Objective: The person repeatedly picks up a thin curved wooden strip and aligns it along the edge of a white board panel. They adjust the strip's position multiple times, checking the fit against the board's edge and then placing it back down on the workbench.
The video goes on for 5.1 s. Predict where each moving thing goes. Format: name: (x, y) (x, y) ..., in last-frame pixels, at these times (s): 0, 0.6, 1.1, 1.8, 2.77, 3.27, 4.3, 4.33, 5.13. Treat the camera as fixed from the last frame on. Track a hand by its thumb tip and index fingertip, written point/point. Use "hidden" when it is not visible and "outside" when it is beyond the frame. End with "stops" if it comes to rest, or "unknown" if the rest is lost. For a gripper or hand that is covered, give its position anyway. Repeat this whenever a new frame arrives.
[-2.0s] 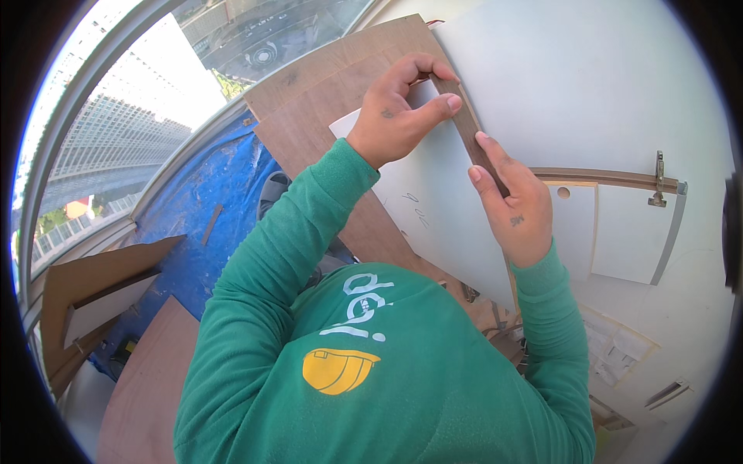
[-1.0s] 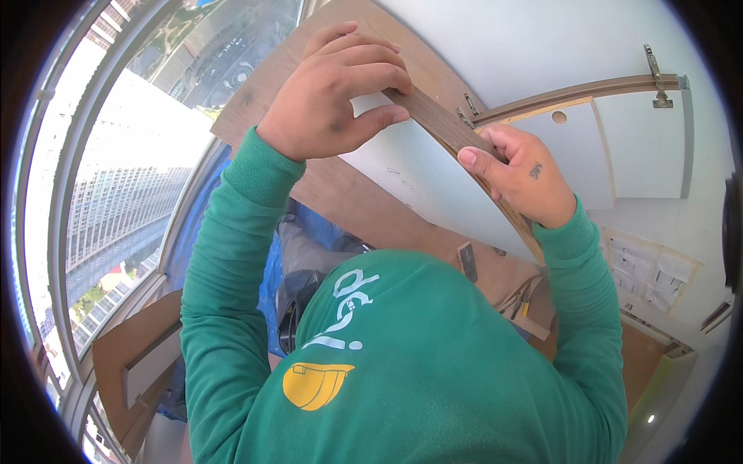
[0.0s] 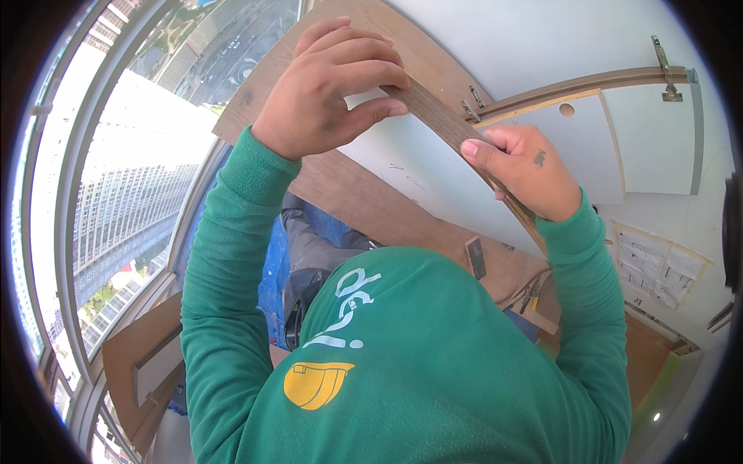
thin brown wood-grain edging strip: (459, 136) (462, 133) (504, 192) (521, 202) (505, 198) (498, 197) (510, 212) (512, 213) (525, 219)
white board panel: (426, 174) (431, 172) (463, 198) (470, 194) (460, 190) (462, 195) (489, 213) (491, 214) (498, 212)
left hand: (392, 109)/(397, 84) (393, 104)/(402, 83) (432, 145)/(439, 131) (417, 140)/(432, 120) (416, 139)/(431, 123) (460, 177)/(473, 173) (478, 200)/(494, 197) (478, 200)/(494, 197) (479, 189)/(495, 189)
right hand: (462, 144)/(495, 175) (463, 144)/(494, 168) (517, 218)/(546, 218) (558, 252)/(554, 252) (535, 243)/(534, 247) (533, 241)/(533, 246) (532, 242)/(540, 252) (532, 242)/(540, 252) (542, 246)/(555, 256)

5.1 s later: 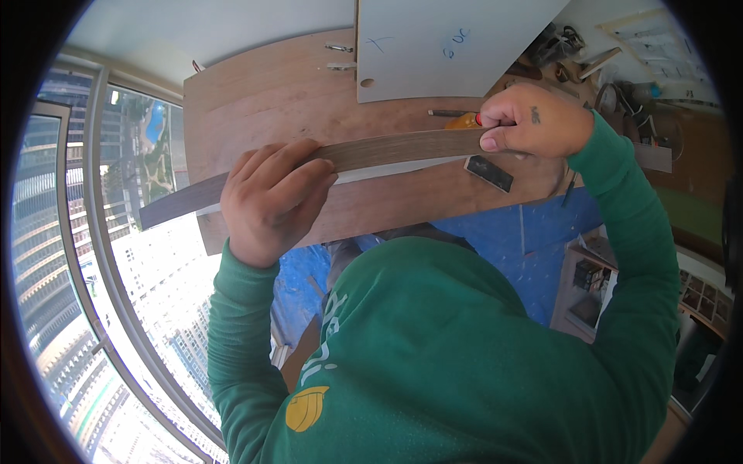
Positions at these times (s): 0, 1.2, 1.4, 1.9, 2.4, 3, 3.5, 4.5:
thin brown wood-grain edging strip: (412, 146) (430, 144) (426, 145) (455, 143) (458, 143) (432, 142) (352, 152) (480, 134)
white board panel: (366, 173) (378, 172) (377, 172) (312, 189) (311, 191) (305, 189) (293, 191) (342, 193)
left hand: (322, 176)/(322, 168) (319, 178)/(319, 168) (321, 179)/(320, 168) (435, 162)/(439, 146) (435, 160)/(441, 145) (418, 194)/(414, 130) (198, 219)/(159, 185) (256, 167)/(250, 168)
right hand: (484, 145)/(515, 140) (493, 141)/(514, 137) (492, 143)/(512, 138) (490, 143)/(508, 134) (491, 145)/(489, 120) (479, 184)/(466, 133) (462, 196)/(470, 129) (393, 195)/(409, 136)

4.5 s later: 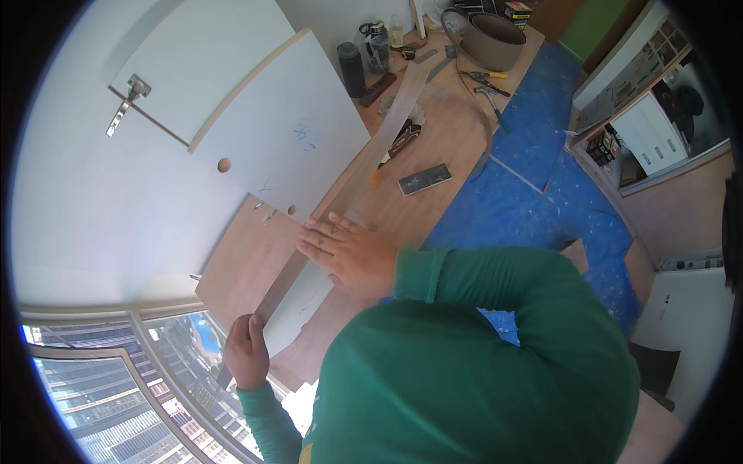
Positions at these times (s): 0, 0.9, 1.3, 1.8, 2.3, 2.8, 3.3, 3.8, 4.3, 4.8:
thin brown wood-grain edging strip: (346, 191) (332, 216) (340, 224) (346, 223) (351, 207) (326, 225) (318, 244) (313, 244) (315, 259) (312, 254)
white board panel: (304, 297) (332, 250) (333, 252) (338, 251) (328, 255) (316, 258) hidden hidden hidden hidden
claw hammer with dark teal grip: (492, 107) (492, 107) (487, 102) (482, 98) (480, 72) (447, 112) (188, 287) (143, 335) (274, 275) (175, 303)
left hand: (254, 317)/(255, 319) (308, 267)/(284, 271) (322, 268)/(292, 271) (325, 271)/(296, 272) (326, 256)/(301, 254) (304, 287)/(301, 243) (292, 300)/(301, 271) (292, 299)/(302, 270) (297, 310)/(310, 278) (286, 309)/(295, 278)
right hand: (330, 275)/(301, 241) (505, 145)/(506, 146) (497, 139)/(500, 147) (481, 113)/(485, 121) (488, 103)/(488, 106) (523, 124)/(492, 133) (363, 201)/(377, 222) (345, 246)/(368, 261) (451, 212)/(443, 232) (398, 217)/(397, 237)

